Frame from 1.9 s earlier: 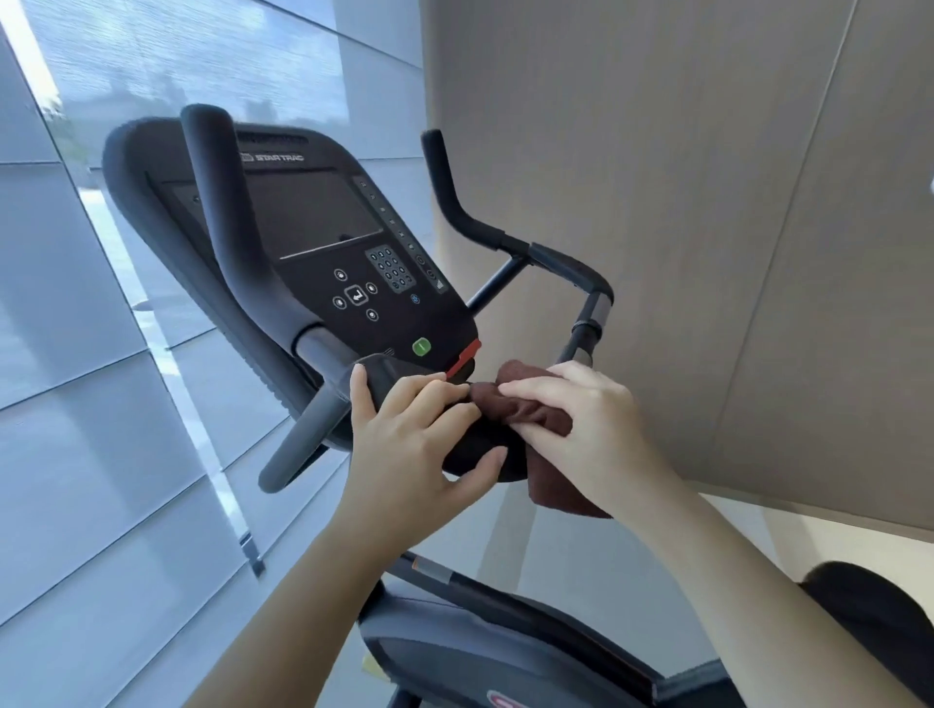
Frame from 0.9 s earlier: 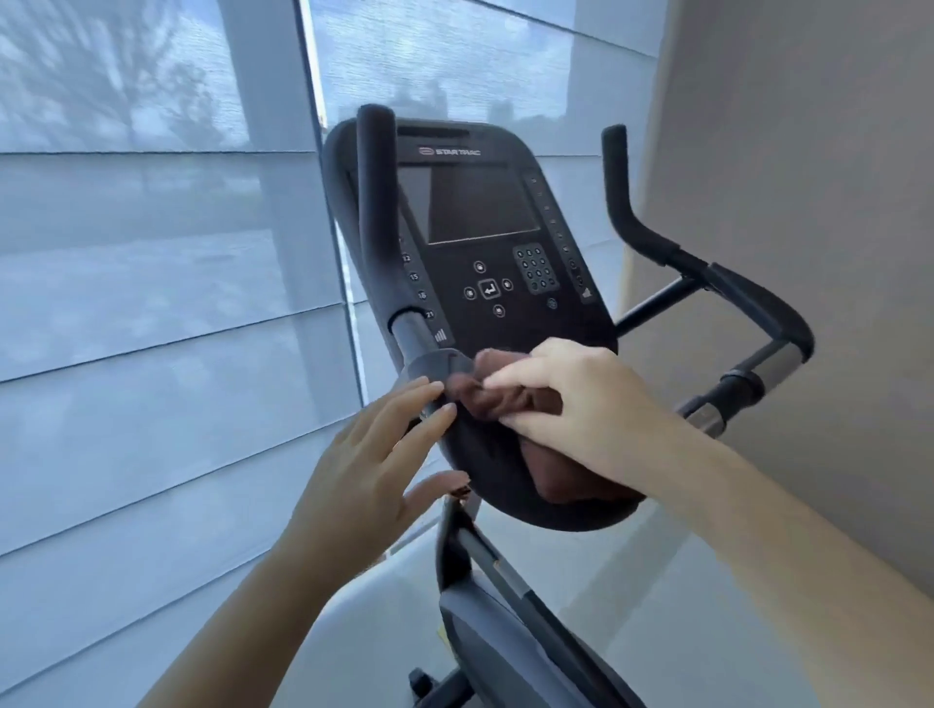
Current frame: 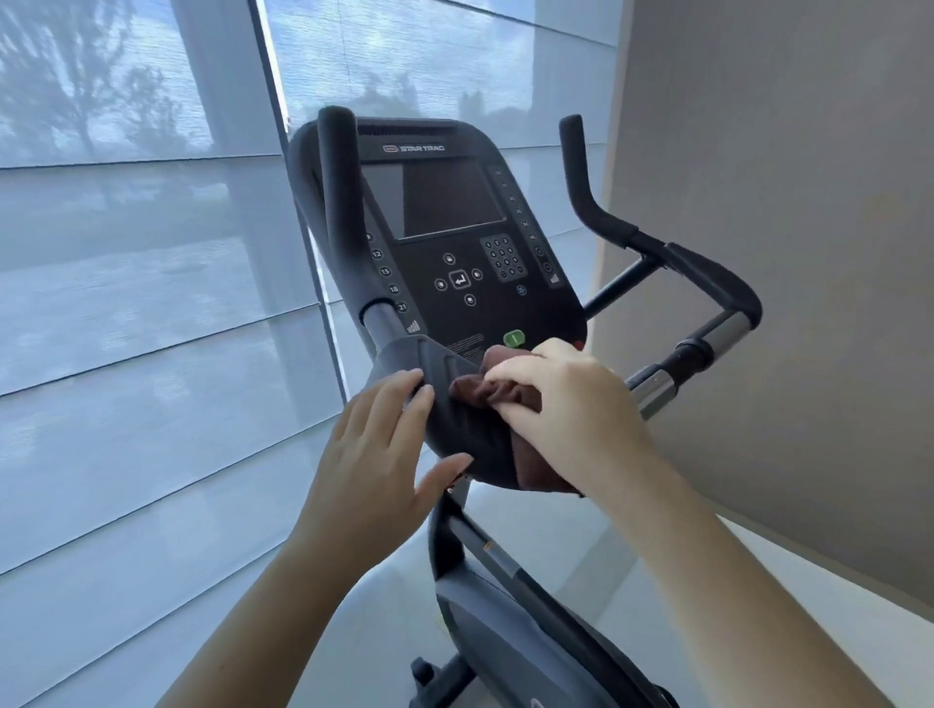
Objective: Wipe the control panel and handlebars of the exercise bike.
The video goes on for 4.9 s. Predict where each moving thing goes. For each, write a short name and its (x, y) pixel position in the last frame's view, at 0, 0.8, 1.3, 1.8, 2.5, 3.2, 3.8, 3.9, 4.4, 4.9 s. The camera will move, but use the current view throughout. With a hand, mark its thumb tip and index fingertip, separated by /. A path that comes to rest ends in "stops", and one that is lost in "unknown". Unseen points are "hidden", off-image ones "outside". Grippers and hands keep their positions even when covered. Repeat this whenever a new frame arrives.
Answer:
brown cleaning cloth: (520, 413) (606, 419) (599, 408) (634, 411) (604, 416) (654, 385) (629, 412) (622, 411) (628, 395) (652, 399)
left hand: (462, 439)/(419, 398) (577, 434)/(538, 418) (576, 434)/(547, 405) (575, 437)/(543, 405) (576, 438)/(538, 409) stops
right hand: (491, 386)/(479, 371) (583, 403)/(565, 388) (585, 395)/(576, 369) (639, 489)/(607, 346) (586, 458)/(587, 398) (648, 428)/(632, 364) (628, 461)/(563, 398) (617, 451)/(558, 402) (619, 422)/(564, 407) (641, 426)/(586, 384)

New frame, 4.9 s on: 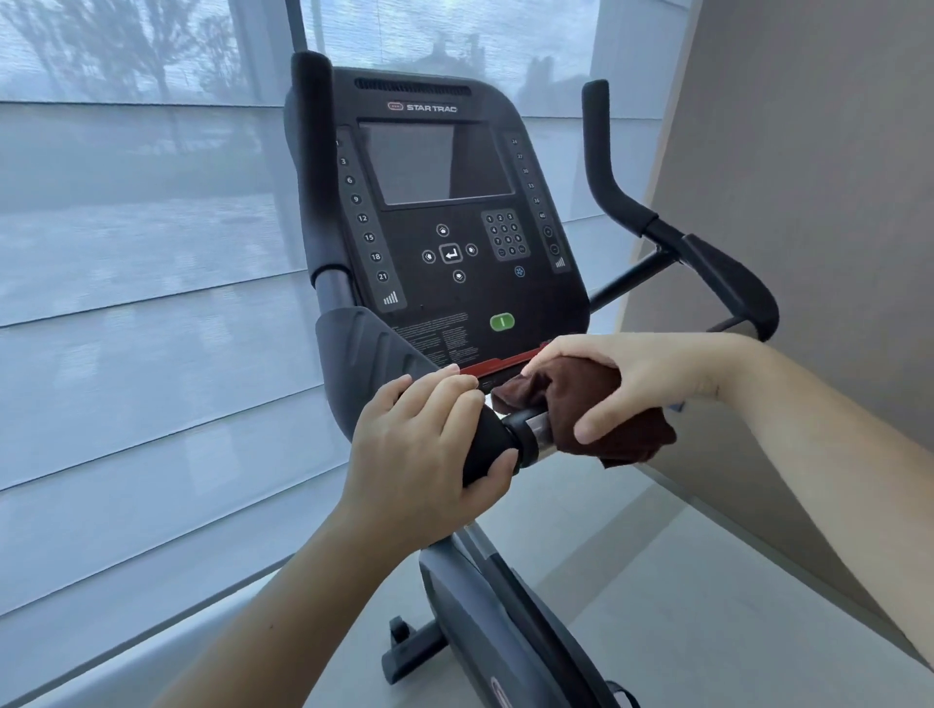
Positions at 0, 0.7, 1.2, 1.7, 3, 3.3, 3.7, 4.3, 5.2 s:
brown cleaning cloth: (591, 409) (539, 426) (627, 391) (650, 376) (701, 349) (696, 354) (720, 346) stops
left hand: (503, 435)/(469, 404) (502, 431)/(469, 409) (584, 436)/(574, 394) (616, 401)/(578, 386) (640, 382)/(628, 368) (633, 382)/(630, 365) (650, 373)/(626, 356) (646, 378)/(628, 363) (674, 371)/(639, 377)
right hand: (570, 438)/(527, 382) (538, 409)/(517, 380) (620, 375)/(609, 346) (655, 361)/(633, 342) (703, 336)/(685, 319) (693, 343)/(676, 327) (670, 330)/(660, 339) (690, 321)/(675, 323) (710, 354)/(713, 328)

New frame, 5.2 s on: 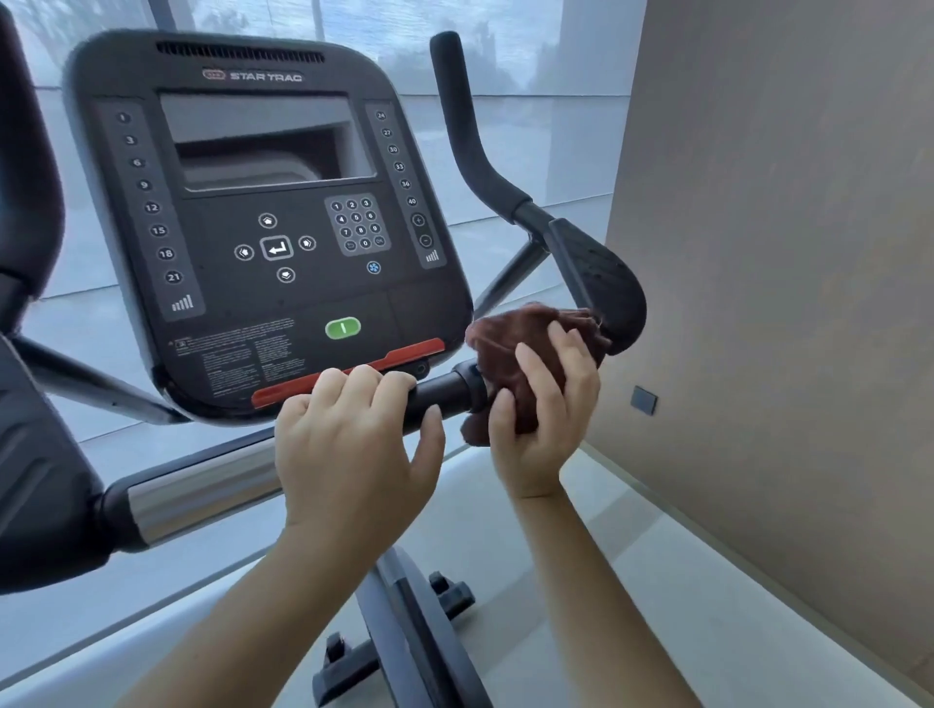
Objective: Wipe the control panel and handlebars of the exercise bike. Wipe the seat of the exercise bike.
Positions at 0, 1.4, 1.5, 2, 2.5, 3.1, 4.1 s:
brown cleaning cloth: (525, 365) (531, 352) (517, 360) (408, 390) (407, 406) outside outside
left hand: (426, 403)/(399, 408) (404, 431)/(396, 402) (403, 432)/(396, 405) (317, 467)/(309, 428) (311, 507)/(325, 465) outside outside
right hand: (511, 375)/(518, 341) (531, 343)/(524, 310) (516, 350)/(513, 321) (399, 370)/(404, 350) (403, 371)/(413, 352) outside outside

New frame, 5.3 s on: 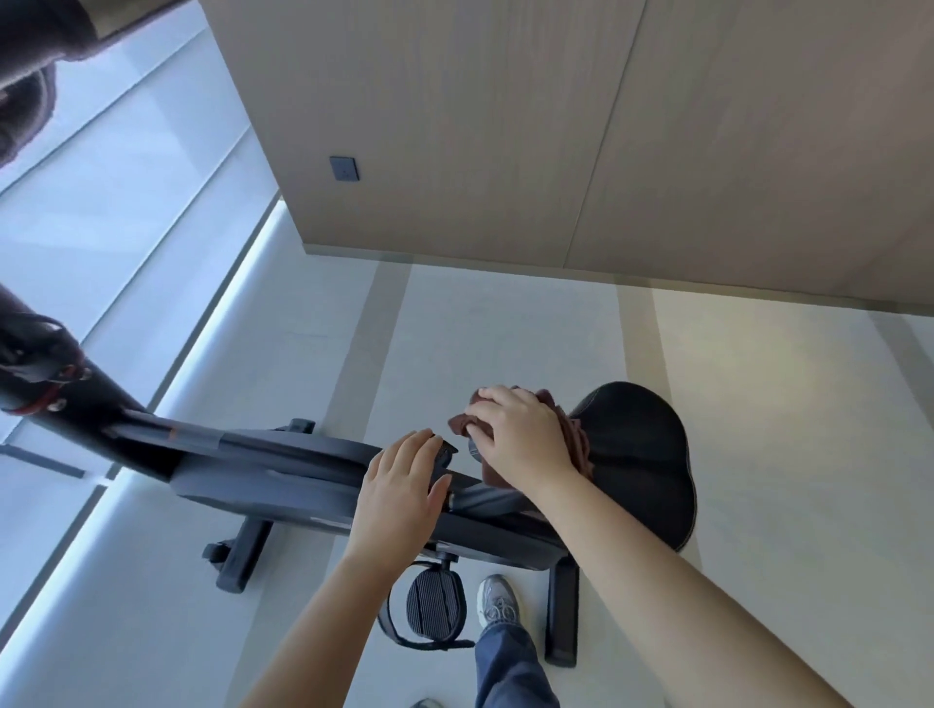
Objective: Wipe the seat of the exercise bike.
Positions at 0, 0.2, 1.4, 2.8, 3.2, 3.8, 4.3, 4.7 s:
brown cleaning cloth: (528, 435) (534, 449) (599, 432) (592, 399) (656, 387) (695, 449) (693, 506) (666, 531)
left hand: (442, 484)/(435, 444) (446, 482)/(437, 444) (533, 474)/(506, 421) (534, 463)/(498, 431) (604, 484)/(580, 421) (640, 472)/(611, 415) (634, 471)/(609, 415) (624, 470)/(612, 407)
right hand: (472, 421)/(471, 411) (496, 467)/(491, 446) (553, 413)/(535, 402) (555, 425)/(537, 421) (615, 378)/(601, 374) (669, 422)/(669, 398) (677, 468)/(694, 442) (664, 497)/(691, 482)

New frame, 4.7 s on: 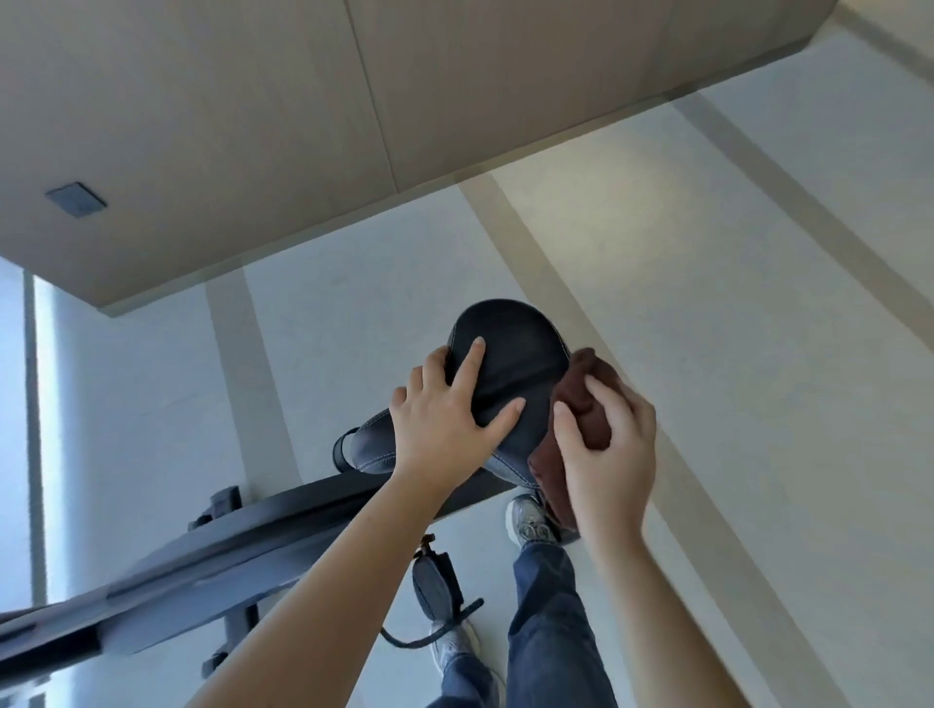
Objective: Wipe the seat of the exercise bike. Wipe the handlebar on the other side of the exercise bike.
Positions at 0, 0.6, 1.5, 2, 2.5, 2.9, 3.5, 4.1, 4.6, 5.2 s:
brown cleaning cloth: (575, 435) (542, 404) (515, 420) (536, 436) (561, 395) (533, 347) (516, 321) (577, 184) (502, 29) outside
left hand: (513, 398)/(474, 339) (468, 421)/(442, 344) (416, 458)/(409, 397) (422, 448)/(410, 397) (508, 414)/(483, 370) (517, 405)/(482, 380) (514, 391)/(473, 367) (563, 264)/(535, 260) (496, 125)/(468, 110) (273, 65)/(233, 48)
right hand: (559, 403)/(575, 374) (539, 394)/(541, 374) (454, 468)/(476, 402) (527, 476)/(514, 429) (543, 406)/(527, 357) (504, 325)/(488, 292) (477, 314)/(455, 298) (561, 182)/(528, 171) (486, 25)/(451, 6) outside

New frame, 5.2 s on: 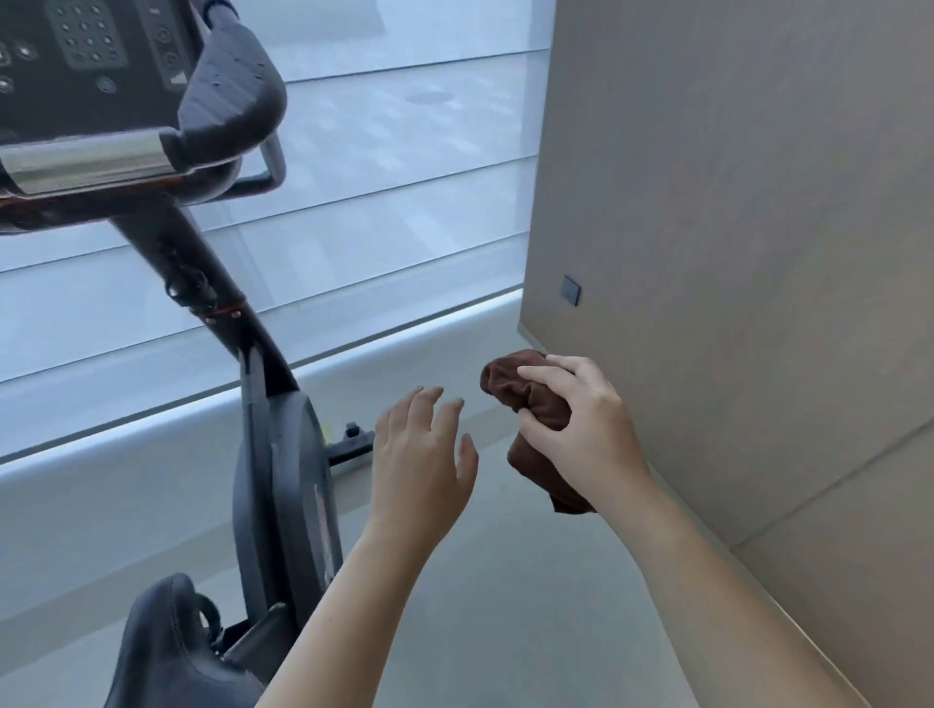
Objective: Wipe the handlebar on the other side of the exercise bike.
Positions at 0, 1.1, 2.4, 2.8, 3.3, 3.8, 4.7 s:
brown cleaning cloth: (537, 423) (427, 133) (197, 75) (187, 80) (148, 130) (84, 142) (214, 91)
left hand: (457, 443)/(451, 410) (357, 175)/(336, 156) (134, 122)/(126, 143) (138, 128)/(122, 140) outside outside (161, 122)/(149, 112)
right hand: (523, 407)/(516, 367) (406, 130)/(389, 95) (167, 67)/(160, 63) (154, 53)/(145, 48) (39, 104)/(62, 101) (29, 165)/(41, 152) (172, 59)/(151, 34)

